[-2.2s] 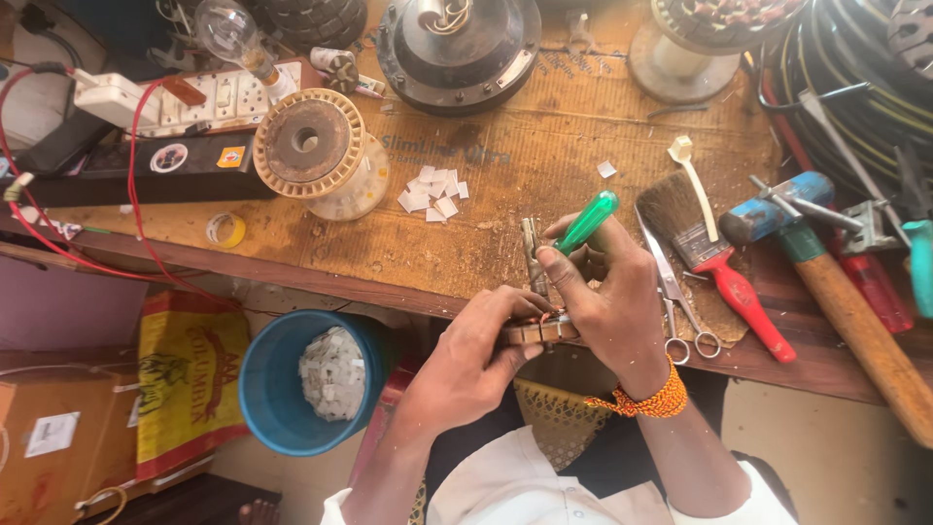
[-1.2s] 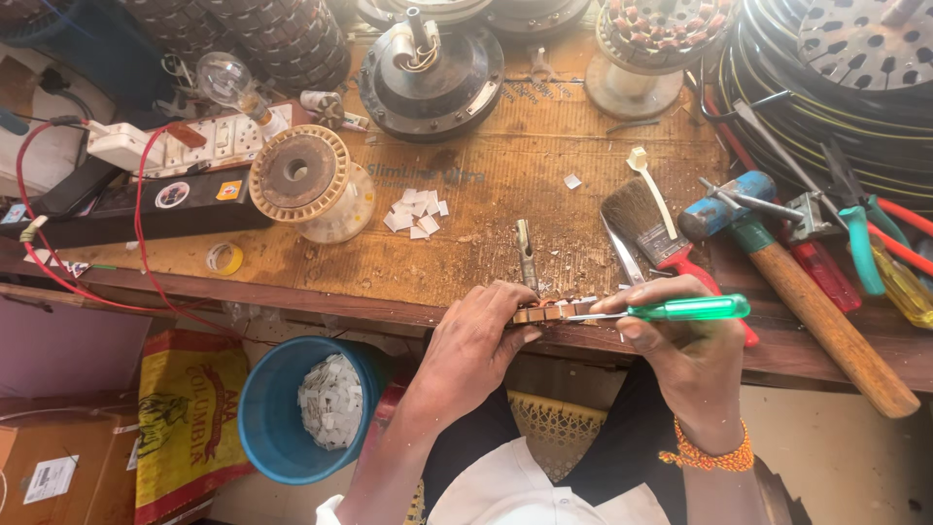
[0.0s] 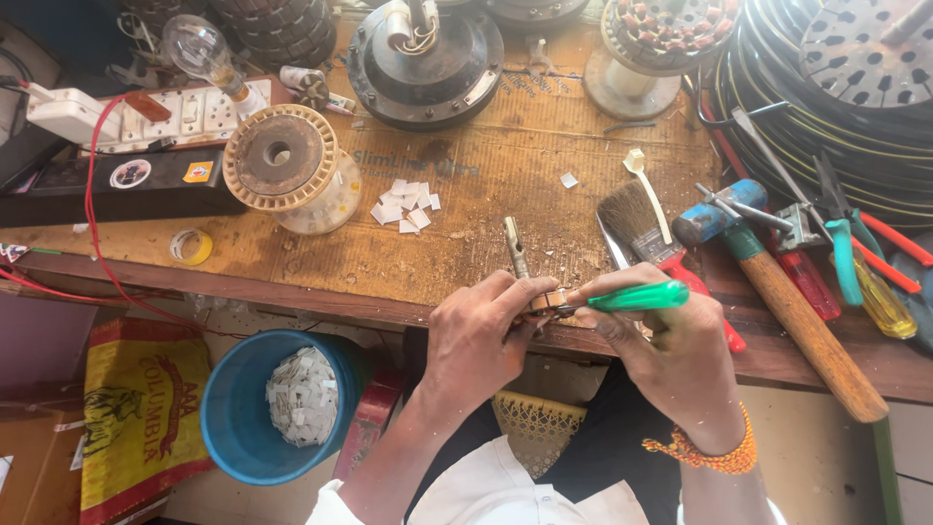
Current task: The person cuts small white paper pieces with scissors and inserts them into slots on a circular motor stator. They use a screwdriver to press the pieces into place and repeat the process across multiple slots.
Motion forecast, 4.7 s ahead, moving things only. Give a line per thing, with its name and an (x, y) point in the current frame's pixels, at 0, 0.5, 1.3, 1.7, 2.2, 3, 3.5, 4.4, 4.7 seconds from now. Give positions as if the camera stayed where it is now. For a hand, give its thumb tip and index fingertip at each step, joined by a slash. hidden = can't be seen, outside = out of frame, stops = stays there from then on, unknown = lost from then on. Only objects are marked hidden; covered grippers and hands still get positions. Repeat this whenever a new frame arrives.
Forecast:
green-handled screwdriver: (618, 300) (604, 335) (676, 164) (571, 148) (593, 150) stops
circular motor stator with copper coils and shaft: (536, 306) (534, 287) (539, 311) (534, 315) (530, 315) (536, 307) (546, 305) (539, 281) (528, 269)
small white paper piece: hidden hidden hidden hidden hidden (622, 236) (576, 324) (555, 309) (545, 299)
left hand: (537, 319)/(549, 283) (530, 303)/(536, 267) (532, 323)/(547, 290) (538, 326)/(546, 294) (530, 329)/(540, 291) (532, 318)/(542, 282) (541, 320)/(553, 280) (532, 301)/(542, 253) (522, 290)/(528, 251)
right hand: (584, 315)/(587, 298) (564, 325)/(578, 303) (664, 191)/(688, 166) (572, 193)/(557, 170) (608, 164)/(593, 146) (623, 241)/(628, 227) (584, 322)/(595, 315) (559, 308)/(578, 303) (551, 299)/(567, 293)

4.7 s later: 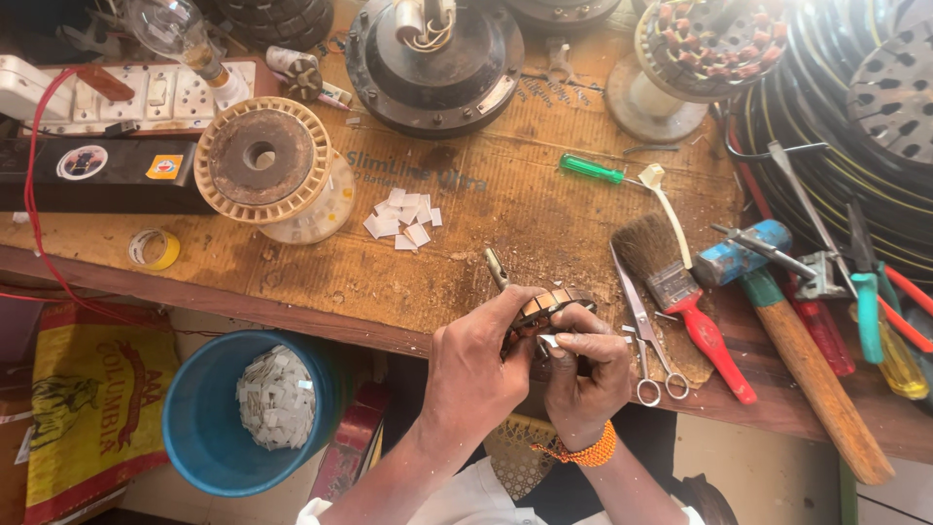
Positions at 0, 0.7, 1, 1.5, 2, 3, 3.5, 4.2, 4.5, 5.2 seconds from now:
circular motor stator with copper coils and shaft: (536, 315) (535, 326) (554, 327) (552, 332) (559, 335) (556, 339) (557, 340) (548, 345) stops
small white paper piece: (548, 341) (587, 347) (618, 323) (604, 344) (598, 346) (585, 348) (583, 349) (580, 351) (577, 347) (559, 351)
left hand: (527, 336)/(538, 295) (539, 330)/(535, 303) (549, 335)/(547, 307) (551, 343)/(551, 314) (557, 345)/(561, 313) (555, 351)/(569, 317) (556, 353)/(571, 317) (549, 355)/(567, 318) (545, 352)/(562, 319) (541, 349)/(559, 323)
right hand: (554, 342)/(571, 337) (592, 340)/(608, 340) (632, 326)/(629, 318) (612, 345)/(618, 335) (670, 321)/(669, 293) (604, 352)/(599, 342) (602, 357)/(595, 341) (595, 360)/(599, 345) (590, 356)/(593, 340) (583, 368)/(571, 353)

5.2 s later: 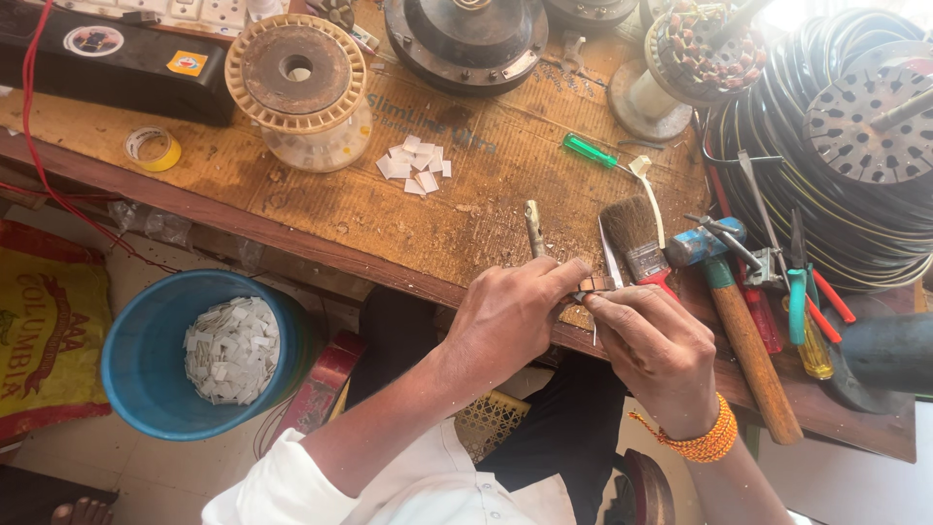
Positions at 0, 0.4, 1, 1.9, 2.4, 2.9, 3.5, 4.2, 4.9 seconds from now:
circular motor stator with copper coils and shaft: (561, 289) (563, 290) (567, 292) (568, 312) (572, 314) (568, 319) (572, 322) (566, 322) (563, 321)
small white paper piece: (580, 296) (579, 295) (576, 298) (569, 329) (574, 331) (568, 336) hidden hidden hidden
left hand: (560, 296)/(581, 272) (557, 297)/(583, 269) (559, 299)/(586, 268) (556, 329)/(590, 287) (563, 347)/(559, 298) (563, 346)/(555, 304) (570, 348)/(560, 308) (558, 347)/(553, 315) (557, 343)/(543, 319)
right hand: (598, 315)/(594, 297) (594, 310)/(594, 295) (596, 315)/(587, 297) (570, 351)/(594, 296) (585, 333)/(603, 294) (572, 344)/(595, 303) (577, 346)/(594, 307) (567, 350)/(590, 310) (572, 355)/(586, 318)

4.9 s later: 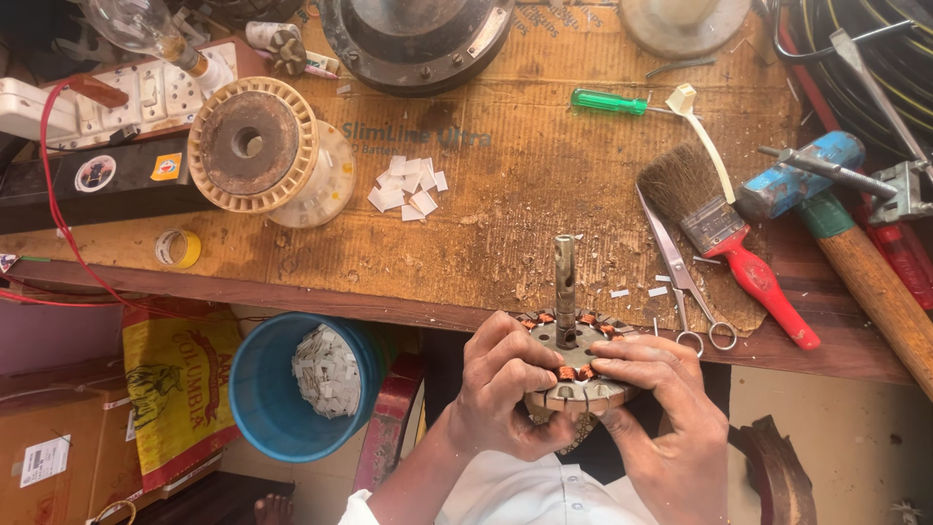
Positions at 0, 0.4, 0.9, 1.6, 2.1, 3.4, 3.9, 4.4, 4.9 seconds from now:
green-handled screwdriver: (630, 106) (630, 106) (630, 106) (630, 106) (604, 107) (742, 349) (684, 362) (677, 346) (694, 321)
circular motor stator with copper coils and shaft: (574, 369) (574, 360) (586, 333) (593, 330) (583, 317) (594, 334) (591, 331) (592, 325) (596, 321)
left hand: (573, 396)/(543, 379) (582, 386)/(548, 360) (583, 358)/(599, 316) (599, 354)/(618, 306) (583, 339)/(571, 288) (605, 358)/(612, 319) (592, 356)/(623, 316) (596, 342)/(617, 302) (595, 338)/(617, 306)
right hand: (596, 404)/(602, 361) (590, 384)/(606, 342) (606, 355)/(624, 313) (646, 152)/(649, 131) (616, 124)/(606, 83) (719, 384)/(833, 324) (650, 387)/(703, 359) (635, 368)/(694, 336) (669, 354)/(739, 280)

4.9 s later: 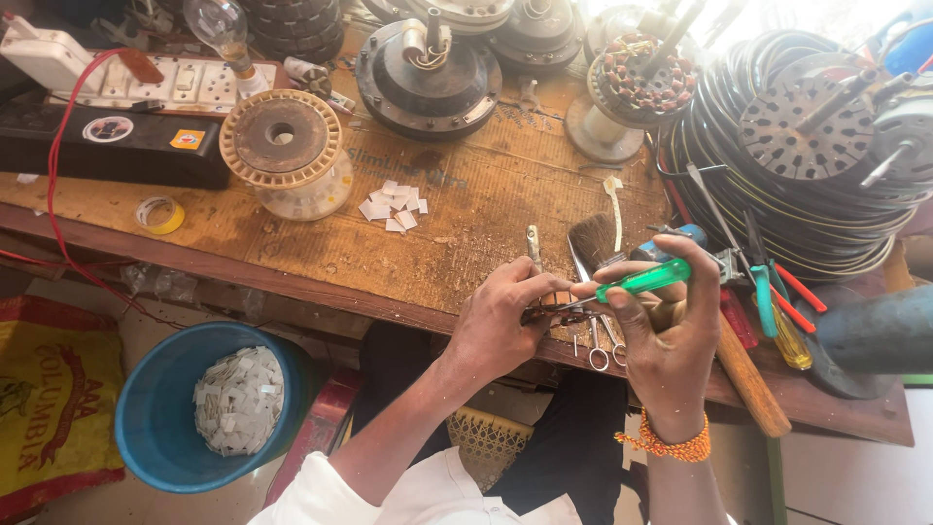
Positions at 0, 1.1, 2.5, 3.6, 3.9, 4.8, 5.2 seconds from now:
green-handled screwdriver: (624, 287) (552, 184) stops
circular motor stator with copper coils and shaft: (550, 309) (549, 280) (538, 301) (540, 233) stops
steel scissors: (595, 314) (595, 314) (595, 314) (610, 303) (608, 312) (617, 320) (614, 321)
left hand: (549, 319)/(569, 290) (538, 296)/(565, 274) (520, 317)/(532, 281) (431, 216)/(426, 203) (409, 217)/(413, 202) (429, 202)/(426, 190) (420, 183)/(412, 161)
right hand: (612, 294)/(654, 246) (595, 306)/(589, 254) (545, 318)/(548, 282) (615, 357)/(635, 337) (622, 370)/(640, 354) (630, 378)/(646, 359) (626, 382)/(639, 360)

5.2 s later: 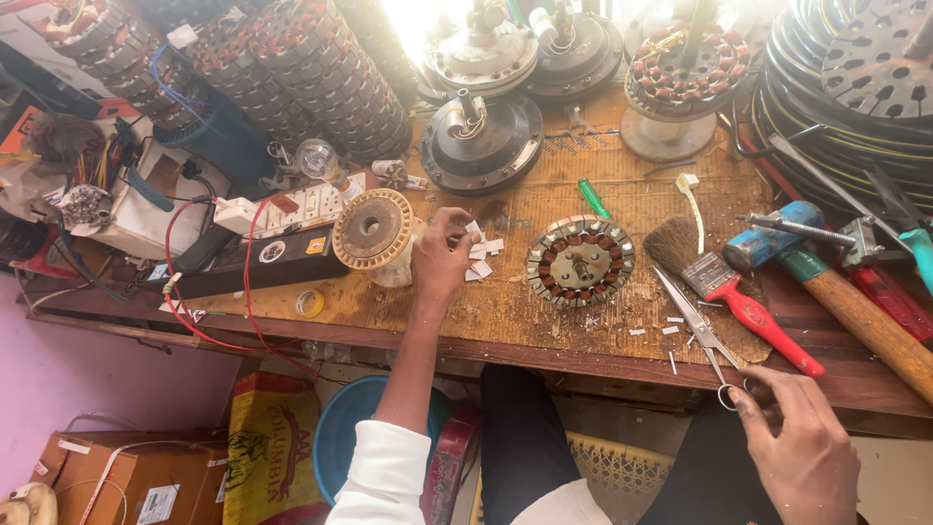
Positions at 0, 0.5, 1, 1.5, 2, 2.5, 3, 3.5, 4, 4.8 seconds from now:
steel scissors: (701, 330) (690, 385) (689, 349) (662, 388) (659, 353) (615, 437) (617, 432) (621, 435) (724, 387) (690, 395)
small white paper piece: (472, 229) (484, 295) (593, 394) (597, 398) (602, 396) (586, 383) (583, 378) (581, 379) (570, 382) (619, 430)
left hand: (475, 235)/(465, 219) (484, 299)/(483, 286) (588, 384)/(588, 382) (608, 403)/(600, 392) (602, 399)/(602, 381) (584, 372)/(583, 370) (581, 366)/(579, 369) (577, 365)/(577, 366) (586, 386)/(596, 361) (613, 427)/(606, 422)
right hand: (733, 397)/(747, 369) (740, 434)/(760, 377) (615, 404)/(614, 378) (602, 413)/(615, 399) (613, 416)/(618, 389) outside/(597, 484) (629, 517)/(609, 488) (637, 507)/(615, 486) (643, 439)/(642, 392) (634, 436)/(639, 412)

